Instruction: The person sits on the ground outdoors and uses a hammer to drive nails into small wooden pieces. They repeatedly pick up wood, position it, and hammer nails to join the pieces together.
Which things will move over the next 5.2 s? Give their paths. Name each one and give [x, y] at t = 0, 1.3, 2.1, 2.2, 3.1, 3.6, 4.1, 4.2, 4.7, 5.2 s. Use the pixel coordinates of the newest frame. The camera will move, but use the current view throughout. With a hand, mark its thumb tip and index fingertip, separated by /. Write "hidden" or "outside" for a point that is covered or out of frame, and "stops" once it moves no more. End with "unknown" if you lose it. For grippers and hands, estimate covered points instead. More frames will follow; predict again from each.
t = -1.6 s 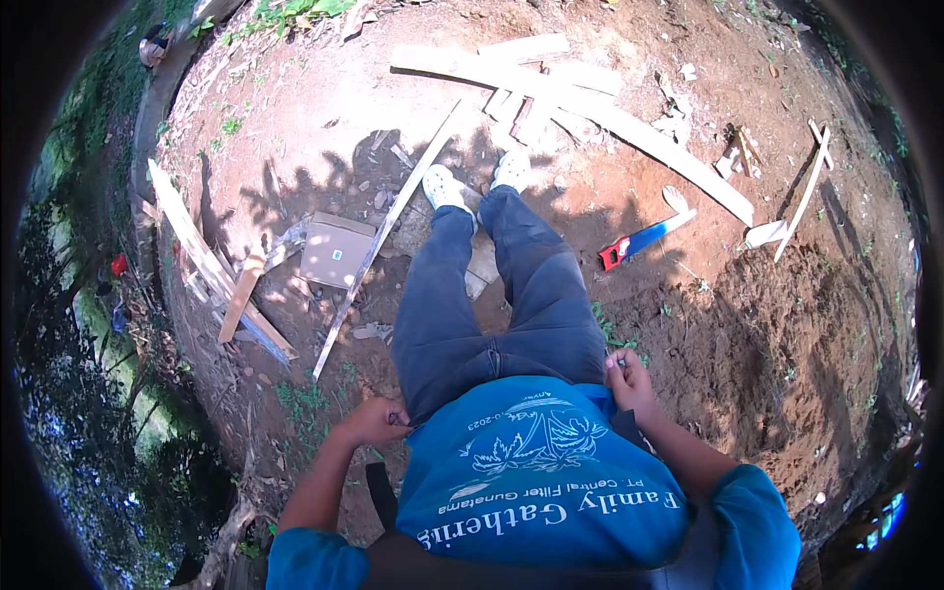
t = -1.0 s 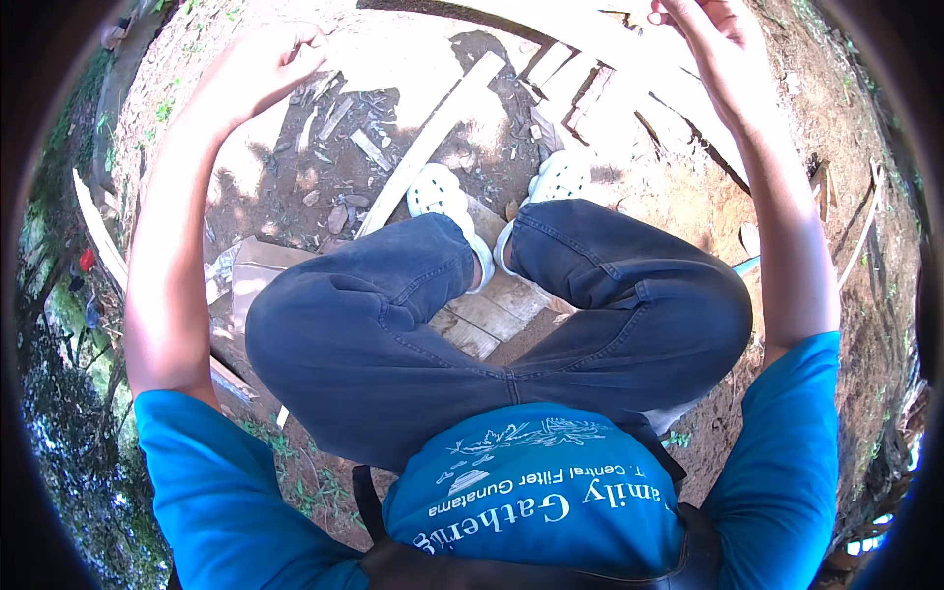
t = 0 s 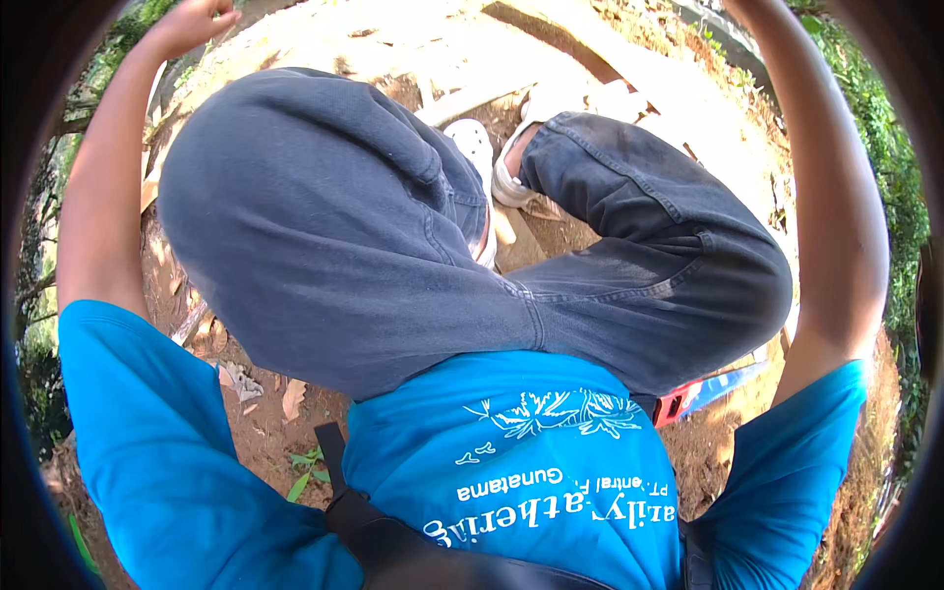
long thin wooden strip: hidden [293, 176] [288, 169] [290, 163] [292, 172] [437, 164] [437, 198] [441, 199] [458, 207] [477, 216]
thick bark-edged wood block: [648, 138] [648, 138] [648, 138] [648, 138] [648, 138] [648, 138] [648, 138] [648, 138] [649, 135] [666, 157]
left hand: [233, 16]/[216, 20] [249, 246]/[230, 243] [221, 251]/[211, 241] [274, 192]/[253, 161] [305, 174]/[294, 166] [323, 129]/[316, 123] [322, 148]/[316, 145] [314, 154]/[308, 154] [281, 164]/[277, 168] [311, 3]/[310, 9]
right hand: outside [736, 114]/[735, 95] [738, 117]/[736, 100] [736, 115]/[732, 98] [739, 136]/[728, 111] [812, 141]/[807, 116] [730, 220]/[726, 215] [708, 215]/[704, 213] [647, 156]/[637, 173] [649, 209]/[642, 222]

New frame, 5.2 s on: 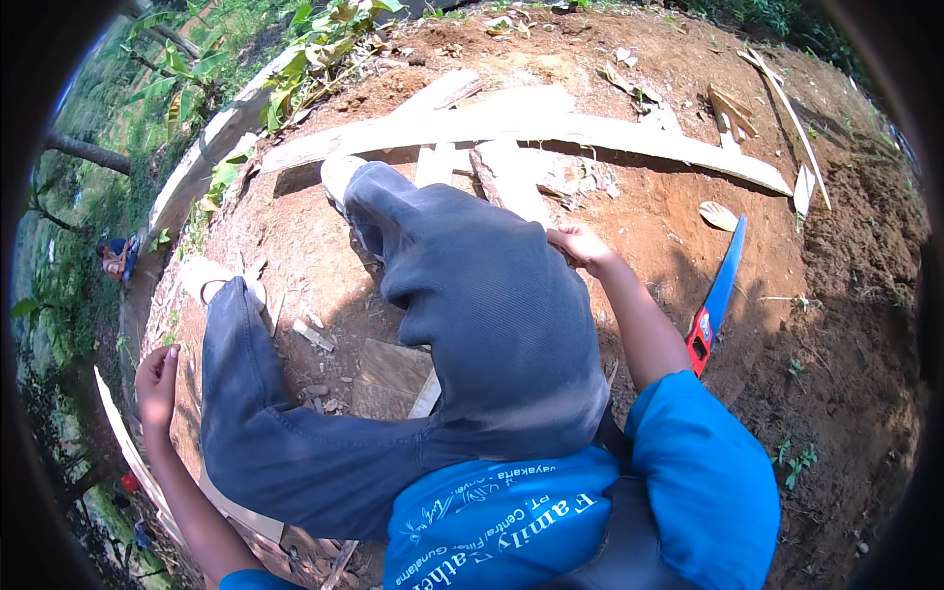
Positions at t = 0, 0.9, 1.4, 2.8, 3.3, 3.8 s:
thick bark-edged wood block: [509, 186] [530, 202] [346, 81] [587, 266] [685, 241] [306, 268]
small wooden batten: [313, 335] [313, 335] [313, 335] [322, 303] [323, 302] [327, 298]
left hand: [171, 351]/[175, 350] [260, 329]/[263, 331] [334, 79]/[356, 105] [332, 303]/[309, 301] [332, 301]/[314, 299] [338, 297]/[326, 306]
right hand: [540, 235]/[545, 249] [458, 189]/[463, 200] [362, 146]/[395, 110] [565, 283]/[601, 273] [687, 221]/[697, 215] [362, 253]/[356, 200]

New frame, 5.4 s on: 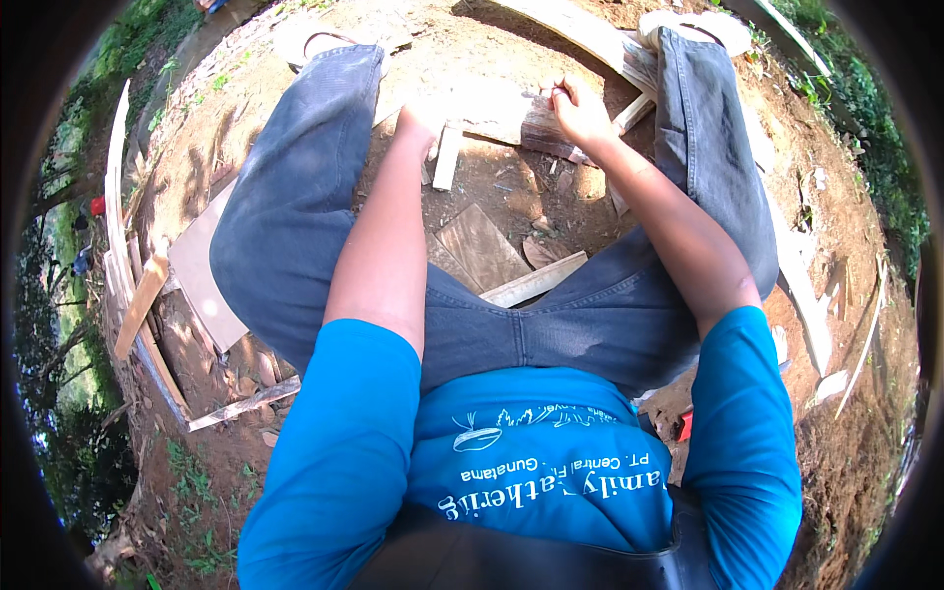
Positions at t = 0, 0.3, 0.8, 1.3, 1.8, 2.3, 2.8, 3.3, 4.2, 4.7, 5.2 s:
thick bark-edged wood block: [516, 118] [537, 130] stops
short thick wooden stick: [633, 114] [633, 114] [633, 114] [641, 116] [649, 118] [649, 117] [558, 88] [509, 93] [522, 94] [517, 103] [499, 85]
small metal nails: [555, 90] [512, 80] [476, 85] hidden hidden hidden hidden [462, 89] hidden hidden [451, 92]
left hand: [449, 95]/[445, 95] [452, 102]/[452, 98] [470, 87]/[470, 79] [453, 90]/[457, 82] [454, 88]/[458, 80] [467, 87]/[461, 82] [458, 90]/[461, 84] [464, 95]/[466, 88] [456, 87]/[456, 81] [455, 91]/[454, 85] [454, 95]/[453, 89]
right hand: [552, 91]/[546, 88] [512, 82]/[508, 77] [473, 83]/[474, 76] [607, 82]/[630, 85] [629, 117]/[636, 131] [648, 120]/[656, 135] [552, 131]/[554, 134] [513, 135]/[525, 127] [518, 136]/[532, 131] [511, 141]/[530, 139] [498, 140]/[516, 128]

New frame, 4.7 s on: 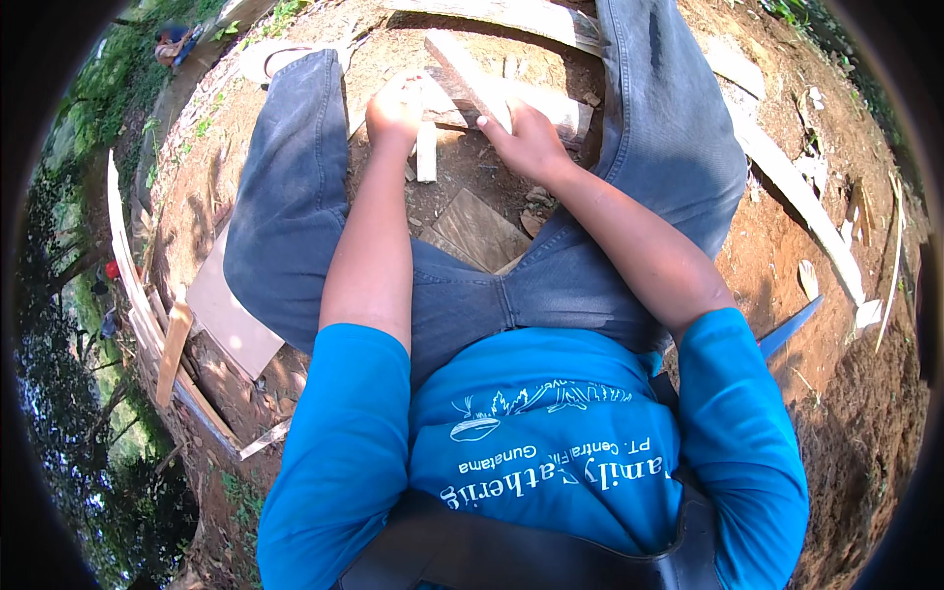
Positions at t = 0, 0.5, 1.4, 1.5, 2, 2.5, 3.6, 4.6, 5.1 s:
short thick wooden stick: [470, 83] [441, 72] [453, 102] [443, 73] [457, 103] [451, 77] [525, 39] [741, 211] [727, 230]
left hand: [416, 86]/[414, 80] [417, 90]/[415, 85] [416, 89]/[411, 80] [417, 94]/[412, 86] [432, 92]/[429, 84] [414, 94]/[414, 89] [430, 87]/[426, 84] [432, 90]/[420, 83] [265, 91]/[263, 82]
right hand: [479, 121]/[499, 114] [461, 124]/[478, 107] [472, 139]/[488, 119] [467, 132]/[485, 110] [477, 135]/[498, 121] [471, 134]/[487, 112] [538, 93]/[541, 83] [727, 217]/[725, 222] [750, 193]/[756, 179]

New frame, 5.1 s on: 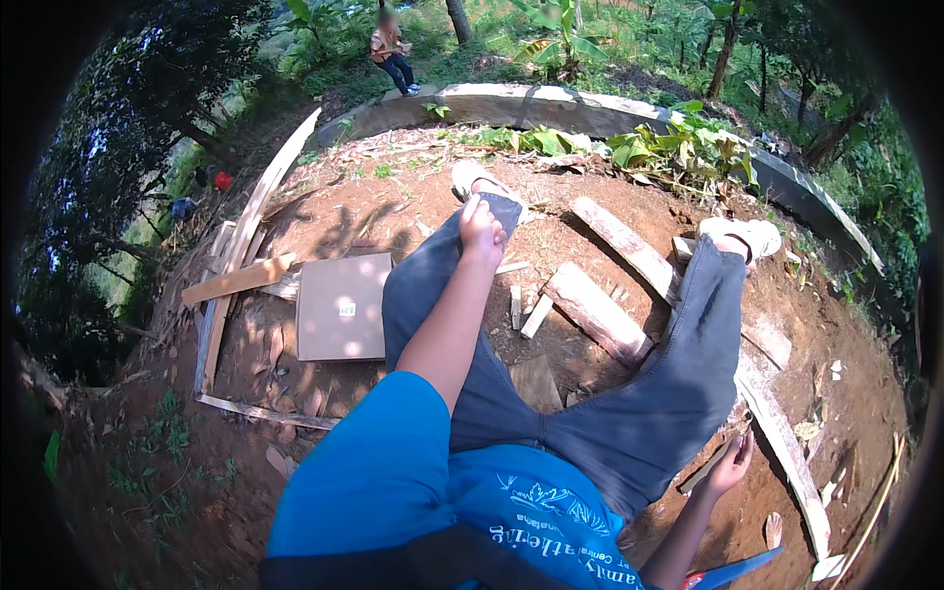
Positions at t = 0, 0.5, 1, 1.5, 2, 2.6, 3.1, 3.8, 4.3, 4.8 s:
small metal nails: hidden hidden hidden hidden [387, 303] [410, 343] [374, 338] hidden hidden hidden
left hand: [479, 205]/[479, 197] [233, 328]/[230, 330] [349, 322]/[349, 317] [374, 303]/[377, 301] [400, 301]/[402, 296] [419, 344]/[423, 336] [381, 338]/[384, 332] [289, 296]/[286, 296] [294, 278]/[290, 278] [292, 275]/[292, 277]
right hand: [739, 441]/[749, 433] [661, 334]/[654, 313] [642, 344]/[634, 334] [641, 342]/[634, 333] [647, 335]/[643, 327] [658, 327]/[652, 319] [648, 331]/[645, 325] [692, 324]/[689, 313] [826, 367]/[827, 361] [815, 453]/[815, 450]

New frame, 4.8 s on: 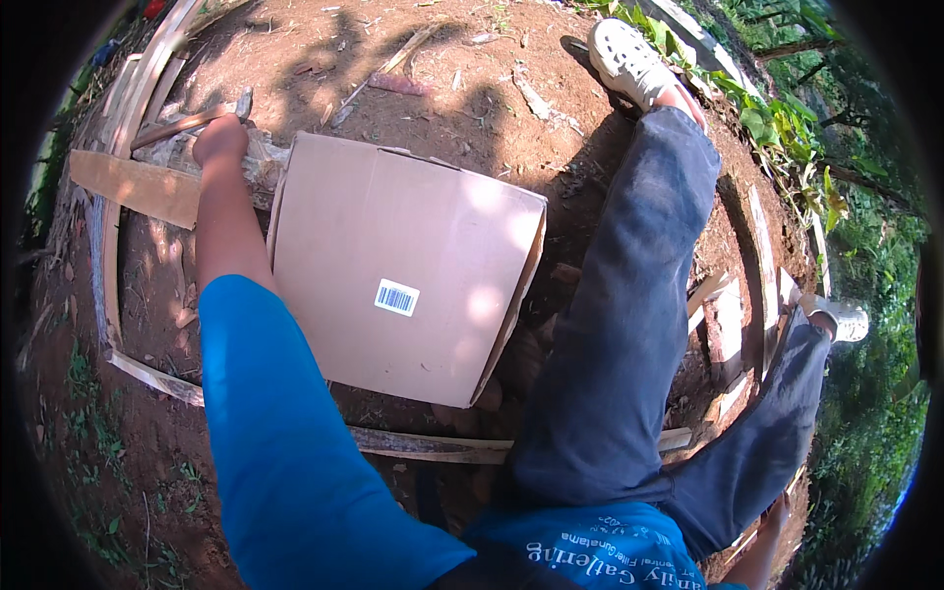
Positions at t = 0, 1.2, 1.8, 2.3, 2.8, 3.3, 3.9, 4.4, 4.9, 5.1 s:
thick bark-edged wood block: [724, 330] [724, 330] [696, 295] [704, 297] [702, 299] stops
claw hammer with wooden handle: [192, 122] [827, 435] [757, 334] [753, 309] stops
left hand: [229, 123]/[227, 126] [831, 348]/[808, 305] [672, 311]/[669, 275] [691, 305]/[678, 271] [687, 314]/[683, 288] [694, 312]/[683, 295] [686, 306]/[679, 296] [685, 321]/[683, 303] [673, 320]/[677, 295] [673, 321]/[678, 296]
right hand: [780, 488]/[779, 483] [773, 348]/[769, 330] [694, 336]/[724, 300] [709, 331]/[736, 297] [707, 339]/[739, 305] [710, 341]/[738, 306] stops

